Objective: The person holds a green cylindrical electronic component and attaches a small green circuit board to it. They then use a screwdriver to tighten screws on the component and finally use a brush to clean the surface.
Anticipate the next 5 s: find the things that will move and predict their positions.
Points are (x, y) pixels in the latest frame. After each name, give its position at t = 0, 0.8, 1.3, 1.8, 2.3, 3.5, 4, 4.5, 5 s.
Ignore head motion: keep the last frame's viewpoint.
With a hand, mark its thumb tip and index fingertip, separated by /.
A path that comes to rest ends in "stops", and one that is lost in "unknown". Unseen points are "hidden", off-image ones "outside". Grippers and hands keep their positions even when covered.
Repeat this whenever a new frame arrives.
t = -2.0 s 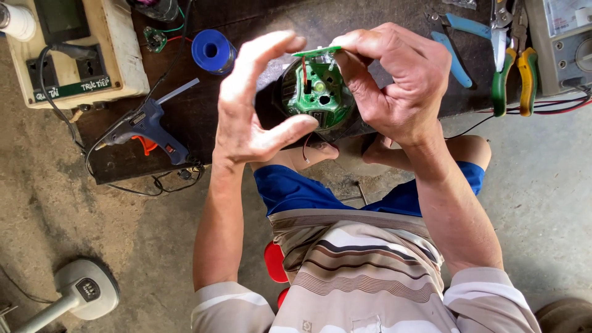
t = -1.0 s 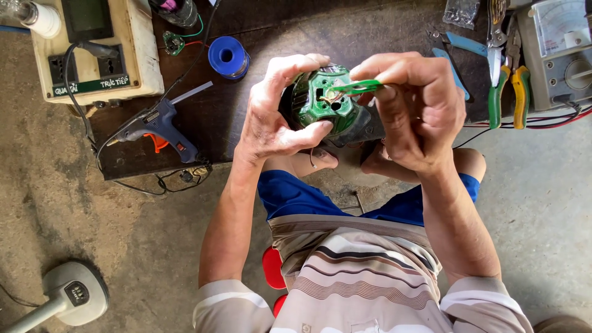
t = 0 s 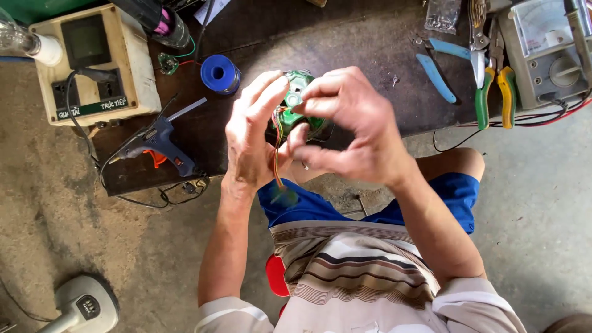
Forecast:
green cylindrical lamp housing: (298, 106) (302, 113) (303, 111) (285, 111) (268, 159) (339, 81) stops
small green circuit board with wires: (285, 196) (334, 178) (377, 187) (399, 50) (304, 32) stops
left hand: (300, 129)/(282, 87) (329, 137)/(294, 90) (334, 135)/(298, 89) (321, 136)/(253, 106) (212, 153)/(255, 106) (398, 159)/(392, 137) (388, 114)/(391, 108) (409, 78)/(409, 76) (397, 135)/(386, 140)
right hand: (294, 140)/(296, 107) (325, 97)/(325, 90) (341, 87)/(339, 89) (385, 43)/(395, 39) (416, 33)/(405, 30) (382, 195)/(388, 198) (466, 211)/(461, 218) (446, 220)/(442, 225) (441, 233)/(436, 235)

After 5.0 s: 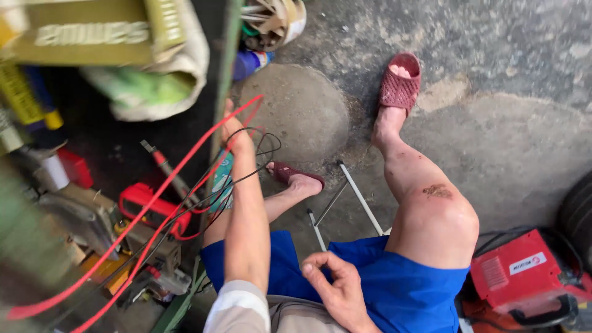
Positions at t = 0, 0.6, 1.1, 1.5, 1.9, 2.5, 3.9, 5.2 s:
left hand: (222, 104)/(229, 107) outside outside outside outside outside outside outside
right hand: (306, 264)/(305, 266) (329, 304)/(322, 281) outside outside outside outside outside outside

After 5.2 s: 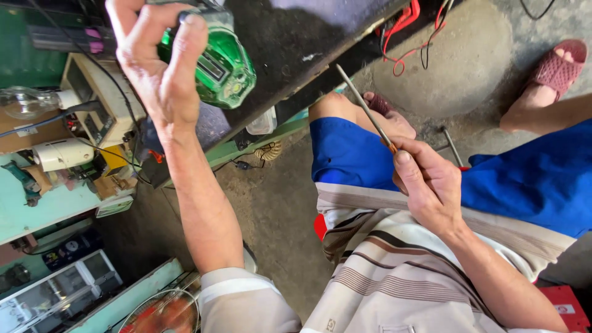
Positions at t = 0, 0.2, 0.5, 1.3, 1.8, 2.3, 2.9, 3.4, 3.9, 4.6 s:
green cylindrical lamp housing: (213, 60) (193, 59) (183, 77) (225, 82) stops
small green circuit board with wires: hidden hidden (183, 10) (183, 10) (185, 20) (167, 16) (80, 34) (65, 67) (78, 88) (60, 76)
thin metal file with orange handle: (373, 118) (390, 131) (405, 129) (402, 122) (399, 110) (398, 109) (398, 112) (394, 112) stops
left hand: (196, 26)/(197, 17) (164, 28)/(170, 22) (140, 38)/(162, 42) (133, 35)/(120, 15) (186, 39)/outside (171, 30)/(157, 2) (88, 52)/(70, 38) (56, 70)/(41, 43) (88, 100)/(67, 91) (59, 69)/(13, 44)
right hand: (401, 157)/(387, 144) (412, 164)/(399, 150) (422, 156)/(408, 149) (415, 144)/(409, 139) (414, 137)/(407, 133) (415, 135)/(408, 133) (412, 136)/(406, 132) stops

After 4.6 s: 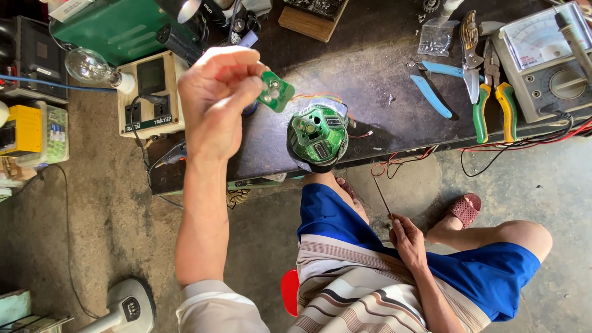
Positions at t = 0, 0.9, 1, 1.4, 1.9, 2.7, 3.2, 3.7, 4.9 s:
green cylindrical lamp housing: (317, 135) (317, 135) (317, 135) (317, 135) (317, 135) (321, 131) (327, 121) (329, 119) (328, 113)
small green circuit board with wires: (274, 92) (306, 115) (304, 114) (283, 108) (273, 120) (284, 98) stops
thin metal file with orange handle: (384, 201) (384, 202) (385, 202) (383, 201) (384, 202) (398, 201) (359, 143) (349, 146) (345, 135)
left hand: (264, 85)/(258, 60) (306, 100)/(307, 84) (303, 97)/(299, 81) (291, 92)/(282, 83) (281, 103)/(267, 92) (330, 147)/(312, 84) (345, 133)/(325, 92) (344, 132)/(323, 93) (344, 127)/(322, 91)
right hand: (395, 221)/(388, 218) (394, 220)/(388, 218) (395, 220)/(388, 219) (394, 219)/(388, 219) (394, 219)/(388, 219) (406, 228)/(403, 214) (393, 199)/(387, 175) (377, 200)/(365, 175) (376, 194)/(360, 162)

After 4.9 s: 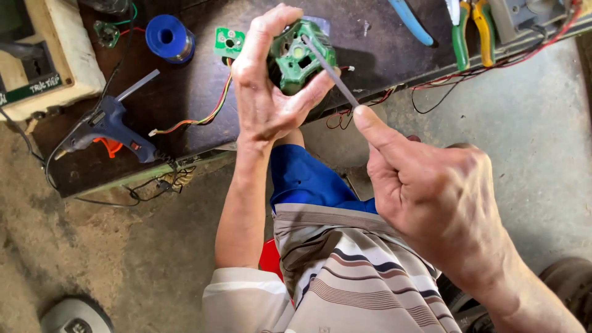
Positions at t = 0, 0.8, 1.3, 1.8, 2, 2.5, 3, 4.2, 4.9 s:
green cylindrical lamp housing: (301, 56) (307, 56) (307, 55) (305, 53) (309, 53) (312, 50) (310, 57) (311, 47) (314, 49)
thin metal file with orange handle: (338, 81) (331, 57) (328, 62) (331, 66) (323, 56) (328, 55) (334, 47) (327, 44) (327, 59)
left hand: (330, 70)/(298, 18) (331, 15)/outside outside outside outside (316, 3)/outside (320, 10)/(291, 4) outside outside
right hand: (383, 153)/(363, 114) (389, 106)/(359, 76) (375, 99)/(343, 59) (381, 106)/(354, 67) (367, 88)/(340, 62) (374, 90)/(346, 61) (402, 63)/(359, 32) (372, 85)/(353, 63) (354, 103)/(341, 83)

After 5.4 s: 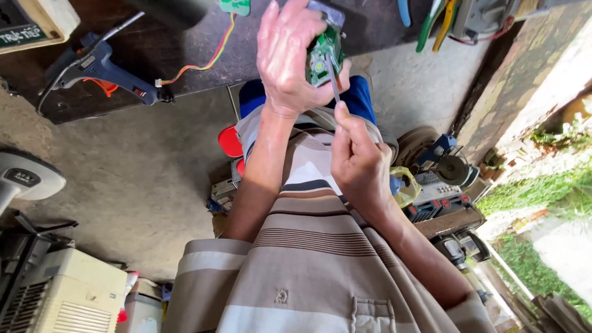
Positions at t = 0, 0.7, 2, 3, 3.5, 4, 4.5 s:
thin metal file with orange handle: (334, 85) (343, 87) (346, 105) (336, 85) (347, 90) (350, 87) (346, 85)
right hand: (344, 136)/(338, 120) (374, 124)/(360, 107) (368, 142)/(364, 124) (351, 126)/(344, 109) (379, 130)/(364, 112) (386, 122)/(370, 105) (374, 116)/(364, 97)

